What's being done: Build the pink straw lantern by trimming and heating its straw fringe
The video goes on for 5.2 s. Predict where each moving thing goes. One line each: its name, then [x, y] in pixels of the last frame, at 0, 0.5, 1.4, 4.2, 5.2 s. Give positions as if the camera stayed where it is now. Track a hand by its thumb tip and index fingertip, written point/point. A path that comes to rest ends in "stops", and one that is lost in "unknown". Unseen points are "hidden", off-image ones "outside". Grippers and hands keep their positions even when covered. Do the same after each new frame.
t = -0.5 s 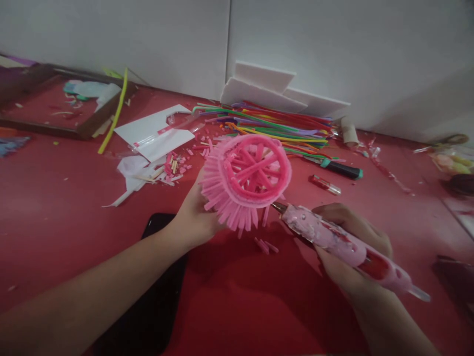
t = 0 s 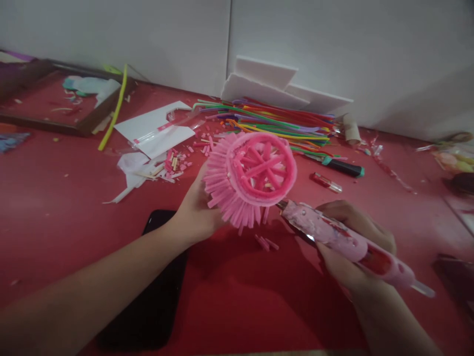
pink straw lantern: hidden [251, 177] [244, 168] hidden [229, 158]
pink hot glue gun: [345, 243] [347, 244] [343, 244] [328, 253] [350, 211]
right hand: [315, 231]/[318, 230] [319, 229]/[322, 232] [321, 230]/[314, 224] [312, 238]/[313, 236] [309, 233]/[302, 230]

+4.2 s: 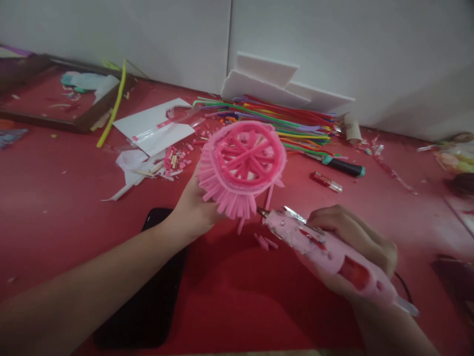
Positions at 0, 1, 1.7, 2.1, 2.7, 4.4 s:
pink straw lantern: hidden [229, 156] [231, 160] [238, 166] [238, 167] [234, 161]
pink hot glue gun: [327, 252] [350, 210] [350, 210] [350, 210] [350, 210] [346, 213]
short pink straw piece: [272, 243] [272, 243] [269, 179] [269, 190] [268, 187] hidden
right hand: [312, 236]/[313, 235] [308, 231]/[301, 228] [282, 188]/[275, 189] [274, 190]/[266, 194] [275, 193]/[265, 196] [355, 204]/[362, 204]

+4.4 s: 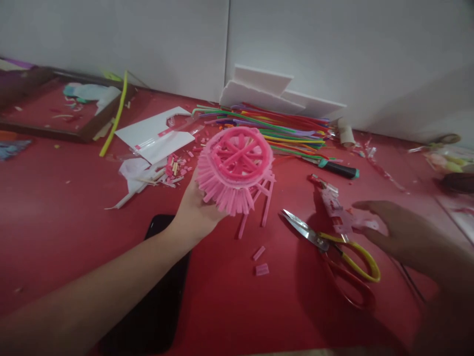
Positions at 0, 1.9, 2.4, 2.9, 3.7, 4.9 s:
pink straw lantern: [236, 168] [248, 176] [254, 183] [256, 184] [259, 187] [244, 171]
pink hot glue gun: [344, 215] [352, 207] stops
short pink straw piece: [258, 253] [285, 195] [286, 207] [281, 211] [282, 218] hidden
short pink straw piece: [261, 267] [261, 267] [261, 267] [261, 267] [261, 267] [254, 253]
left hand: [249, 207]/[231, 162] [257, 214]/[238, 166] [256, 218]/[239, 169] unknown
right hand: [352, 206]/[359, 206] [297, 204]/[290, 205] [301, 210]/[283, 210] [296, 214]/[276, 213] [293, 213]/[282, 223] [272, 247]/[254, 253]

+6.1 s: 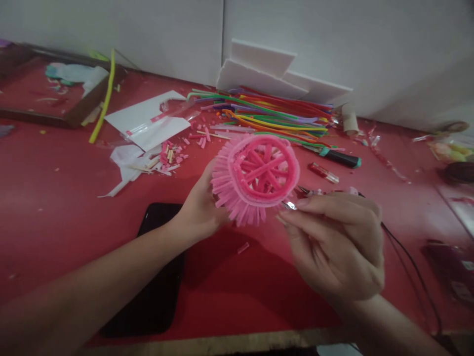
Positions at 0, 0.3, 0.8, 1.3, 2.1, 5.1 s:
pink hot glue gun: [348, 192] [348, 192] [348, 192] [348, 192] hidden [340, 215]
short pink straw piece: [275, 212] [271, 214] [266, 212] [264, 211] [266, 212] hidden
right hand: [290, 210]/[278, 216] [282, 209]/[271, 215] [278, 207]/[269, 216] [278, 210]/[271, 216] [273, 209]/[270, 213] [322, 223]/[323, 223]

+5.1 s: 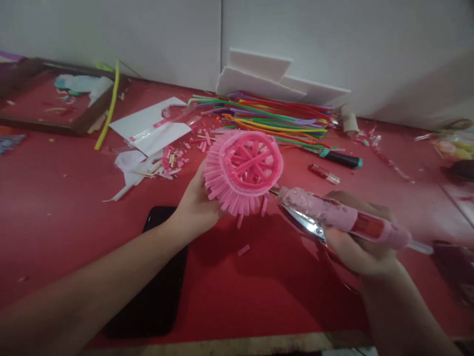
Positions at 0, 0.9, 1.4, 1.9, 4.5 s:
pink straw lantern: [244, 171] [242, 168] [244, 169] [243, 168] [230, 160]
pink hot glue gun: [341, 217] [343, 226] [336, 224] [338, 225] [399, 235]
left hand: [250, 193]/[230, 169] [253, 199]/[228, 175] [257, 203]/[230, 173] [254, 200]/[236, 167] [247, 236]/[268, 236]
right hand: [322, 225]/[323, 225] [324, 230]/[318, 219] [322, 230]/[317, 225] [321, 230]/[323, 226] [312, 218]/[306, 221]

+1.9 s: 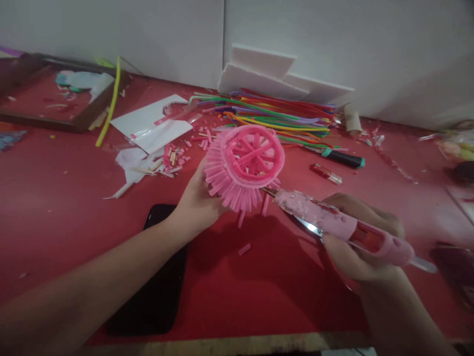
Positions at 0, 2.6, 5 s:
pink straw lantern: [245, 166] [232, 159] [232, 159]
pink hot glue gun: [341, 225] [404, 236] [404, 236]
scissors with red and yellow handles: [314, 229] [321, 231] [332, 270]
straight pink straw: [266, 205] [266, 205] [261, 240]
short pink straw piece: [244, 248] hidden [290, 214]
left hand: [255, 199]/[238, 165] [248, 235]/[269, 236] [273, 218]/[268, 205]
right hand: [323, 230]/[325, 226] [313, 217]/[307, 220] [337, 296]/[342, 302]

